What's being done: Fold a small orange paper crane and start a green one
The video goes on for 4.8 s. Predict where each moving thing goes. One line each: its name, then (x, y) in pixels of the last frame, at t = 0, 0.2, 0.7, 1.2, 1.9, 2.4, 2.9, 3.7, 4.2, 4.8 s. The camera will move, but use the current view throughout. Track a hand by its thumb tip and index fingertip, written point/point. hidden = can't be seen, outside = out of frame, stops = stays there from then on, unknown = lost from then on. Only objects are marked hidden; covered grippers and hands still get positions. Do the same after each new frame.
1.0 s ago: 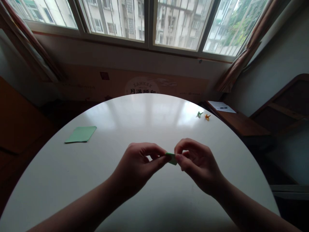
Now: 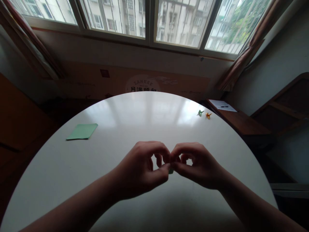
small folded green paper: (171, 169) (171, 171) (176, 162) (172, 170) (171, 164) (172, 148) (170, 153) (172, 160) (171, 164) (166, 144)
left hand: (168, 167)/(170, 169) (164, 170)/(166, 173) (166, 158)/(165, 161) (174, 168)/(171, 174) (171, 164)/(167, 164) (169, 155)/(166, 161) (167, 150)/(166, 153) (170, 159)/(171, 163) (172, 160)/(172, 165) (162, 142)/(158, 144)
right hand: (171, 168)/(171, 167) (171, 171)/(170, 170) (177, 160)/(178, 161) (175, 169)/(175, 170) (178, 155)/(180, 158) (175, 146)/(175, 148) (171, 157)/(173, 155) (174, 161)/(174, 161) (176, 165)/(178, 165) (174, 153)/(174, 150)

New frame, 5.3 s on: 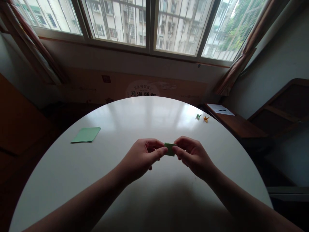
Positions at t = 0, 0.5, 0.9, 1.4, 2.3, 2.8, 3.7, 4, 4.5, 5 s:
left hand: (169, 150)/(168, 154) (167, 148)/(166, 150) (167, 147)/(165, 148) (167, 148)/(165, 151) (163, 148)/(163, 151) (168, 150)/(163, 157) (168, 154)/(164, 158) (165, 147)/(164, 152) (167, 149)/(165, 153) (164, 149)/(167, 145)
right hand: (171, 148)/(173, 152) (168, 155)/(170, 158) (169, 152)/(170, 150) (170, 151)/(170, 150) (168, 149)/(170, 153) (170, 148)/(170, 152) (167, 151)/(168, 154) (166, 154)/(167, 158) (168, 150)/(171, 146) (169, 151)/(174, 144)

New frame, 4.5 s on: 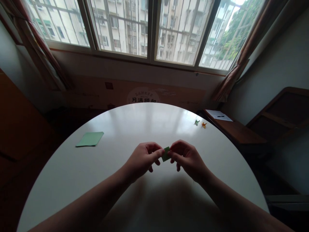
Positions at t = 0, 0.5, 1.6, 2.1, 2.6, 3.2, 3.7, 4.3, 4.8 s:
small folded green paper: (166, 154) (167, 153) (167, 153) (167, 154) (165, 156) (164, 159) (166, 154) (164, 154) (164, 162)
left hand: (166, 153)/(165, 156) (164, 153)/(167, 149) (166, 155)/(168, 152) (167, 153)/(166, 148) (170, 153)/(168, 157) (167, 154)/(166, 154) (168, 152)/(166, 156) (166, 152)/(166, 153) (164, 162)/(163, 157)
right hand: (168, 153)/(171, 150) (168, 155)/(173, 148) (168, 157)/(173, 152) (169, 158)/(170, 154) (169, 159)/(167, 158) (167, 157)/(170, 154) (169, 154)/(171, 149) (167, 160)/(169, 158) (165, 169)/(168, 168)

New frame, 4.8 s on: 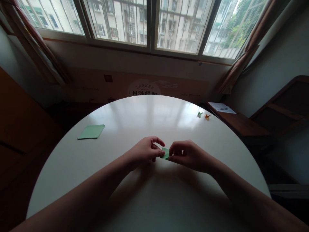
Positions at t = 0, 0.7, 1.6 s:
small folded green paper: (166, 153) (175, 172) (174, 171)
left hand: (166, 153)/(165, 148) (167, 173)/(178, 183) (167, 185)/(177, 186)
right hand: (168, 160)/(170, 159) (179, 176)/(179, 177) (180, 170)/(177, 173)

